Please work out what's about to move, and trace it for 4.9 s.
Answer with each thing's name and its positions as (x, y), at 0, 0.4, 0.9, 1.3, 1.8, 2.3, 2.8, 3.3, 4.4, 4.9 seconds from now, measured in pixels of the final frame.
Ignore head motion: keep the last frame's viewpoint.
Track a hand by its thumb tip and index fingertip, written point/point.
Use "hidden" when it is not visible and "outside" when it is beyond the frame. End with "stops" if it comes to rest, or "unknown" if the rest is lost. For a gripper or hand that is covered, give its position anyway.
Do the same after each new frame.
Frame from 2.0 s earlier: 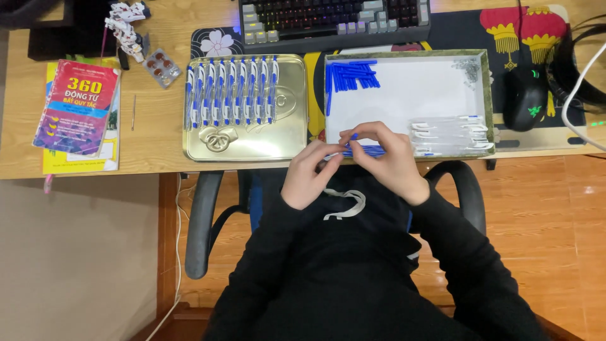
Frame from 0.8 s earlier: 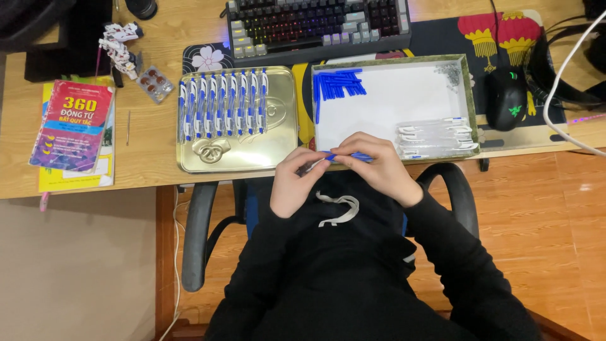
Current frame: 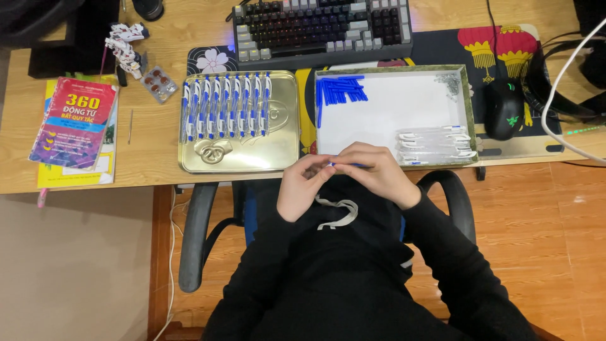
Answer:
clear and white retractable pen: (320, 169) (315, 169) (305, 161) (333, 164) (342, 166) (335, 170) (335, 174) (341, 174) (264, 130) (267, 142)
blue pen plunger: (332, 164) (327, 158) (321, 152) hidden hidden hidden hidden hidden hidden hidden
left hand: (335, 166)/(334, 158) (331, 163)/(328, 159) (319, 157)/(315, 154) (335, 170)/(335, 159) (341, 172)/(342, 162) (338, 174)/(338, 162) (343, 177)/(342, 167) (341, 176)/(345, 167) (265, 136)/(266, 127) (279, 142)/(273, 132)
right hand: (334, 168)/(329, 164) (333, 167)/(326, 162) (360, 141)/(353, 128) (328, 170)/(337, 119) (333, 168)/(350, 113) (332, 178)/(329, 138) (349, 170)/(341, 150) (336, 179)/(333, 141) (411, 127)/(408, 110) (409, 127)/(406, 110)

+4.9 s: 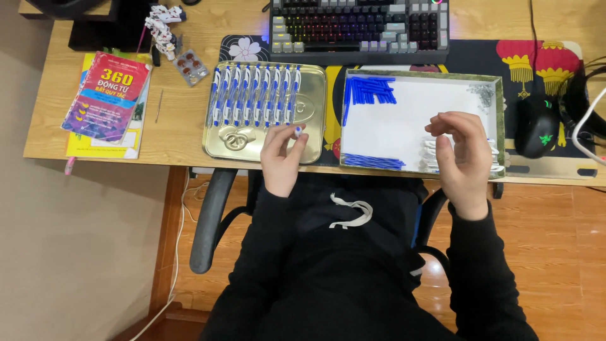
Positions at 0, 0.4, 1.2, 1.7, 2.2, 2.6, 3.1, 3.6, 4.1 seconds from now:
clear and white retractable pen: (295, 134) (308, 118) (310, 93) (301, 89) (299, 97) stops
clear and white retractable pen: hidden hidden hidden hidden (448, 138) (442, 129) (390, 151) (333, 165) (340, 179)
left hand: (306, 136)/(301, 125) (296, 136)/(298, 127) (311, 119)/(309, 112) (310, 111)/(303, 105) (311, 124)/(311, 113) (345, 155)/(350, 147) (358, 167)/(361, 155) (336, 154)/(338, 152) (348, 171)/(350, 159)
right hand: (443, 133)/(442, 116) (437, 134)/(435, 116) (437, 124)/(430, 111) (435, 144)/(438, 132) (436, 145)/(438, 139) (431, 131)/(438, 124) (421, 134)/(416, 125) (487, 107)/(491, 107) (486, 105)/(490, 105)

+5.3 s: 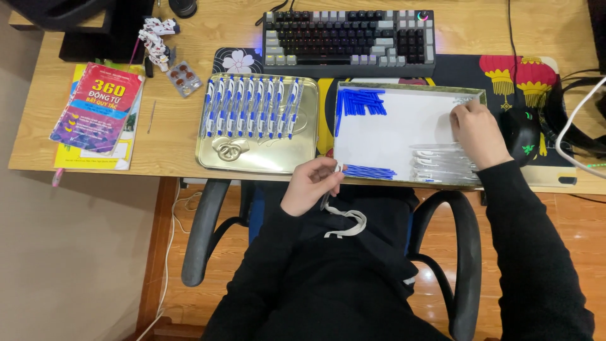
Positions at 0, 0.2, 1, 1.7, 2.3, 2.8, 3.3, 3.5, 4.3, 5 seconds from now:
clear and white retractable pen: (330, 187) (331, 186) (343, 178) (347, 183) (344, 183) (330, 167) (335, 173) (335, 173) (327, 172) (327, 169)
left hand: (342, 176)/(346, 169) (343, 176)/(346, 169) (354, 180)/(357, 171) (360, 185)/(360, 176) (359, 184)/(361, 175) (341, 170)/(342, 162) (345, 175)/(345, 169) (345, 175)/(345, 168) (343, 172)/(343, 162) (340, 169)/(340, 158)
right hand: (456, 116)/(457, 117) (451, 117)/(449, 119) (400, 159)/(390, 150) (368, 185)/(356, 176) (362, 178)/(356, 164) (450, 98)/(444, 100) (374, 169)/(373, 166) (376, 171)/(377, 168) (383, 163)/(376, 159) (385, 158)/(377, 155)

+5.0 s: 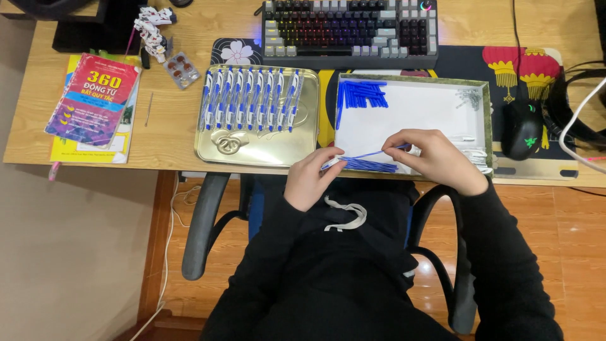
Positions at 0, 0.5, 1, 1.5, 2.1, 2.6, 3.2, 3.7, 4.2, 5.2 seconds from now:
clear and white retractable pen: (329, 164) (333, 169) (330, 160) (320, 154) (324, 160) (337, 171) (340, 171) (342, 172) (338, 167) (371, 177)
blue ink refill: (371, 153) (372, 157) (338, 156) hidden hidden hidden hidden hidden hidden hidden
blue pen plunger: (338, 118) (338, 118) (338, 118) (340, 115) (347, 129) (361, 159) (361, 163) (353, 168) (348, 165) hidden
left hand: (342, 163)/(342, 152) (346, 169)/(346, 162) (337, 162)/(341, 151) (330, 155)/(330, 141) (338, 160)/(334, 144) (350, 170)/(355, 158) (351, 168)/(358, 159) (352, 170)/(358, 160) (349, 168)/(344, 143) (363, 178)/(367, 172)
right hand: (388, 152)/(380, 149) (385, 158)/(376, 154) (353, 151)/(344, 133) (349, 126)/(342, 121) (350, 128)/(348, 127) (359, 161)/(365, 155) (356, 167)/(361, 161) (354, 168)/(353, 166) (356, 171)/(344, 161) (360, 171)/(356, 146)

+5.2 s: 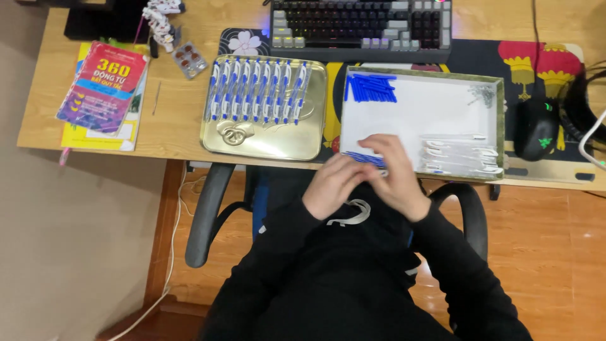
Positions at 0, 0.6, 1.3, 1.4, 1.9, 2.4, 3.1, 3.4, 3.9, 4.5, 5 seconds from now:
clear and white retractable pen: (375, 172) (368, 173) (316, 108) (319, 105) (308, 84) (309, 81) (300, 95) stops
clear and white pen barrel: hidden hidden hidden hidden hidden hidden (446, 139) (442, 138) (438, 127) (370, 146) (319, 154)
left hand: (367, 173)/(371, 167) (364, 173)/(369, 167) (313, 118)/(315, 113) (315, 116)/(318, 114) (306, 93)/(308, 95) (316, 95)/(310, 85) (325, 134)/(334, 123) (337, 153)/(351, 152) (342, 156)/(354, 156) (352, 160)/(358, 148) (311, 140)/(315, 141)
right hand: (363, 166)/(361, 141) (364, 174)/(364, 138) (390, 159)/(378, 154) (392, 160)/(381, 156) (405, 156)/(393, 155) (427, 139)/(421, 132) (440, 143)/(438, 135) (442, 138)/(442, 135) (442, 130)/(444, 128) (380, 147)/(380, 135) (446, 121)/(459, 107)

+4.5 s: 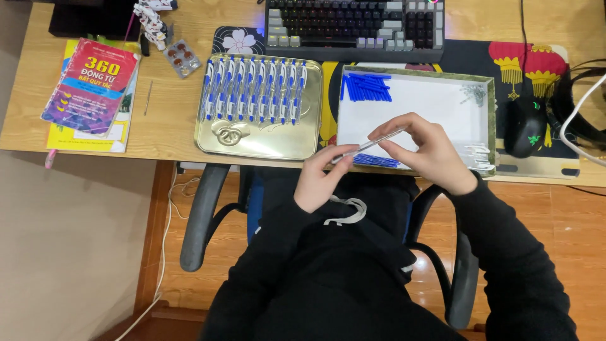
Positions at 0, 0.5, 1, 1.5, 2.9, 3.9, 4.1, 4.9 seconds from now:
clear and white pen barrel: (369, 144) (319, 153) (322, 153) (318, 155) (347, 164) (343, 160) (343, 157) (341, 155)
left hand: (351, 158)/(357, 146) (310, 138)/(314, 139) (312, 139)/(317, 141) (314, 143)/(318, 140) (353, 166)/(358, 153) (348, 163)/(353, 147) stops
right hand: (380, 144)/(379, 133) (440, 119)/(452, 106) (439, 122)/(456, 106) (453, 121)/(449, 120) (368, 157)/(361, 151) (362, 156)/(356, 150) (365, 145)/(358, 138) (367, 160)/(368, 157)

